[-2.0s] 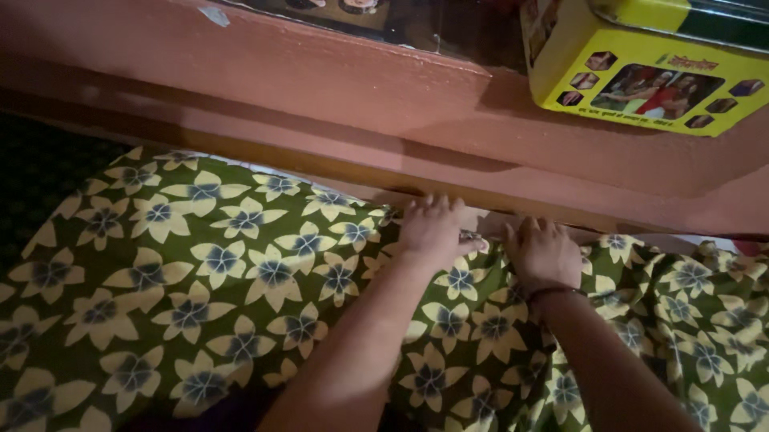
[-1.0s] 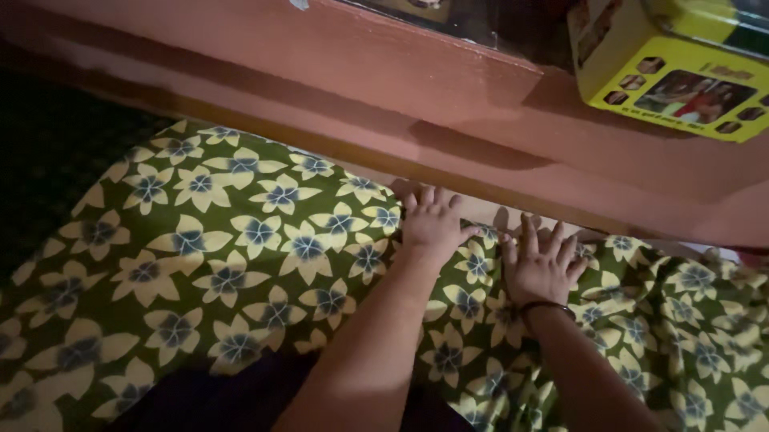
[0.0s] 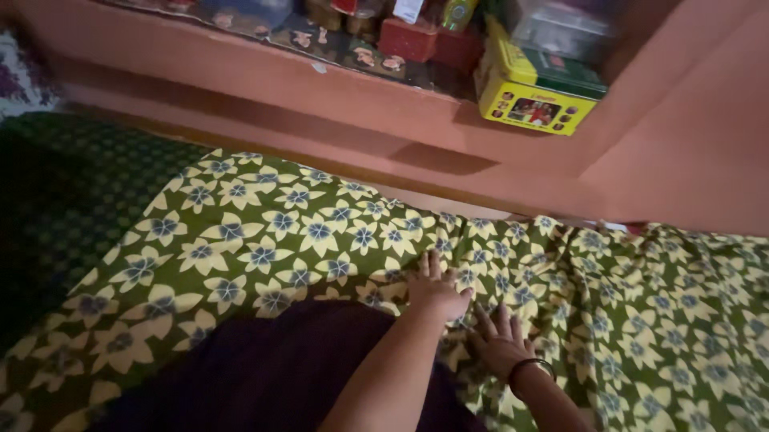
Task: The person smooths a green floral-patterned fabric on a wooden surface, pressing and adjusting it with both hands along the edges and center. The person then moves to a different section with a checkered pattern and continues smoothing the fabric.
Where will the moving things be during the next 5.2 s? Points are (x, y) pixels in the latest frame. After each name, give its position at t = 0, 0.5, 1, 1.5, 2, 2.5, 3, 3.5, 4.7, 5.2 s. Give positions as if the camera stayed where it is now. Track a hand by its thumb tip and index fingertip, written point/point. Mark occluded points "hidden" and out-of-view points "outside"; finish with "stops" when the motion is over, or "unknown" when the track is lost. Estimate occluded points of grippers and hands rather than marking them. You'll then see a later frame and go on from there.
green floral bedsheet: (469, 294) (469, 294) (469, 294) (469, 294) (469, 294) (469, 294) (469, 294) (469, 294) (469, 294) (587, 337)
left hand: (472, 288)/(454, 264) (513, 343)/(487, 337) (546, 367)/(528, 369) (532, 360)/(533, 359) (561, 405)/(577, 404) outside outside outside outside/(659, 423) (628, 360)/(636, 331)
right hand: (469, 337)/(479, 309) (503, 379)/(505, 362) (571, 403)/(567, 395) (638, 416)/(623, 402) outside/(711, 416) outside outside outside outside (629, 370)/(647, 348)

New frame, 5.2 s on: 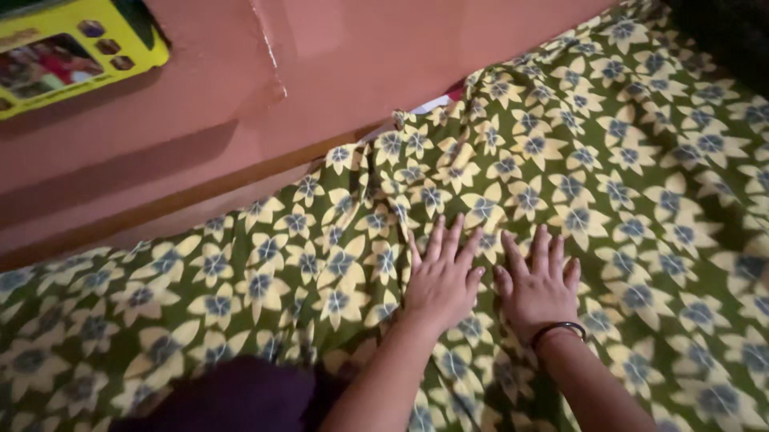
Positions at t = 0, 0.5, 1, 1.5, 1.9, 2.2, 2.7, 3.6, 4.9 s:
green floral bedsheet: (433, 264) (417, 233) (437, 215) (430, 212) (434, 212) (435, 217) (438, 209) (433, 210) (446, 207)
left hand: (482, 266)/(479, 225) (463, 167)/(455, 139) (454, 120)/(438, 103) (446, 113)/(430, 102) (402, 120)/(396, 121) (400, 114)/(401, 109) (408, 117)/(410, 114) (410, 143)/(410, 140) (423, 127)/(401, 118)
right hand: (498, 269)/(507, 231) (469, 167)/(474, 138) (460, 122)/(469, 104) (459, 107)/(457, 96) (460, 116)/(455, 103) (456, 123)/(452, 106) (452, 111)/(449, 96) (472, 94)/(480, 92) (436, 117)/(438, 107)

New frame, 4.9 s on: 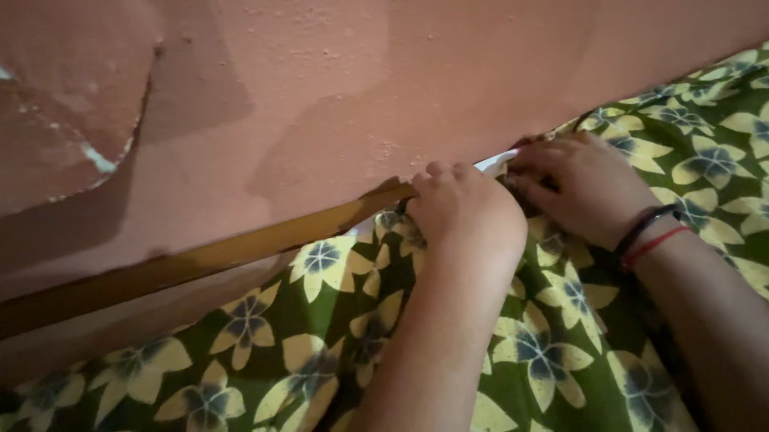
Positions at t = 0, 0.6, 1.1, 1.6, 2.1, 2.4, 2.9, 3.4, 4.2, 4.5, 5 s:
green floral bedsheet: (505, 312) (501, 311) (508, 312) (510, 308) (527, 289) (590, 273) (616, 271) (624, 285) (659, 279) (661, 281) (655, 263)
left hand: (492, 199)/(452, 176) (546, 211)/(509, 194) (555, 192)/(504, 211) (564, 187)/(519, 160) (561, 167)/(515, 207) (576, 172)/(554, 144) (587, 118)/(575, 106) (656, 148)/(591, 126) (644, 127)/(643, 84) (683, 138)/(666, 127) (691, 123)/(662, 121)
right hand: (515, 183)/(518, 163) (513, 167)/(534, 170) (543, 157)/(569, 180) (584, 76)/(581, 99) (673, 70)/(659, 95) (724, 49)/(693, 78) (743, 44)/(718, 65) (753, 51)/(728, 68) outside/(768, 75) outside outside

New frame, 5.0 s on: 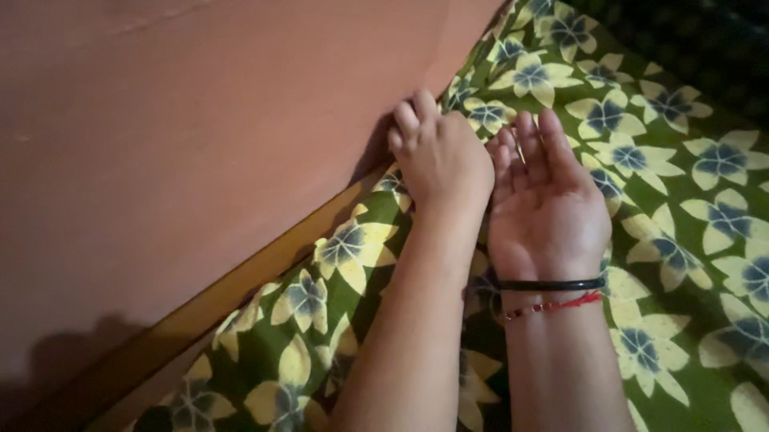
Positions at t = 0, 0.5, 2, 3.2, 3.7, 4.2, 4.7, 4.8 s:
green floral bedsheet: (493, 276) (511, 261) (556, 192) (574, 184) (561, 205) (556, 208) (565, 177) (560, 181)
dark green checkered cloth: (685, 50) (685, 50) (685, 50) (685, 50) (685, 50) (759, 35) outside (763, 2)
left hand: (480, 137)/(459, 138) (481, 136)/(453, 115) (546, 66)/(507, 48) (541, 29)/(507, 6) (571, 64)/(575, 14) (605, 56)/(546, 6) outside/(593, 14) outside/(569, 14)
right hand: (565, 141)/(545, 113) (536, 93)/(511, 87) (658, 45)/(622, 27) (666, 47)/(639, 36) (661, 48)/(636, 35) (671, 50)/(650, 36) (664, 67)/(648, 54) (663, 66)/(644, 52)

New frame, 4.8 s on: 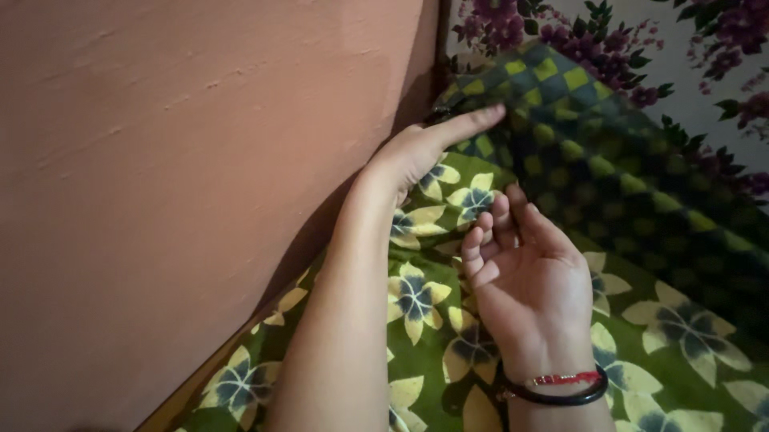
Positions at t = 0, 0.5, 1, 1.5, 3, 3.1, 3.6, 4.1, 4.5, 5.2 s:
green floral bedsheet: (457, 330) (460, 326) (460, 326) (460, 326) (473, 331) (468, 333) (470, 375) outside outside outside
dark green checkered cloth: (595, 168) (602, 172) (602, 167) (610, 172) (632, 163) stops
left hand: (484, 116)/(456, 139) (460, 121)/(425, 89) (491, 109)/(476, 132) (463, 119)/(443, 95) (457, 276)/(425, 220) (456, 297)/(422, 251) (448, 252)/(452, 215) outside/(444, 367) outside outside
right hand: (534, 207)/(515, 193) (540, 204)/(522, 191) (545, 206)/(528, 193) (549, 202)/(533, 194) (471, 162)/(475, 164) (464, 158)/(472, 158) (465, 217)/(466, 191) (477, 388)/(489, 329) outside/(465, 407) outside

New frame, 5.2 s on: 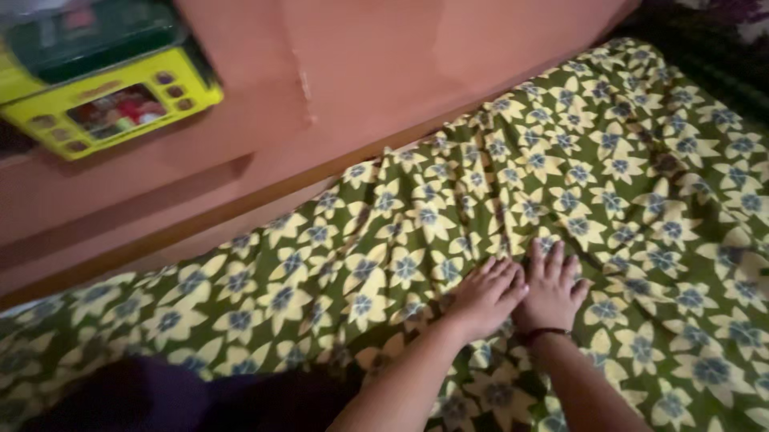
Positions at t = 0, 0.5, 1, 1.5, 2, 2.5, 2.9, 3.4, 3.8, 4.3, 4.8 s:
green floral bedsheet: (469, 270) (469, 270) (362, 283) (366, 281) (373, 273) (369, 280) (385, 291) stops
left hand: (523, 289)/(512, 263) (435, 314)/(435, 279) (400, 225)/(392, 190) (413, 185)/(400, 151) (416, 168)/(387, 162) (406, 163)/(391, 151) (407, 216)/(393, 187) (417, 306)/(400, 264) (421, 349)/(410, 297) (431, 339)/(421, 296) (417, 381)/(418, 336)
right hand: (519, 269)/(539, 238) (471, 261)/(492, 239) (407, 203)/(410, 176) (420, 171)/(429, 153) (419, 171)/(425, 158) (419, 175)/(426, 159) (418, 214)/(420, 185) (431, 302)/(437, 265) (433, 338)/(437, 289) (433, 334)/(434, 295) (433, 319)/(431, 283)

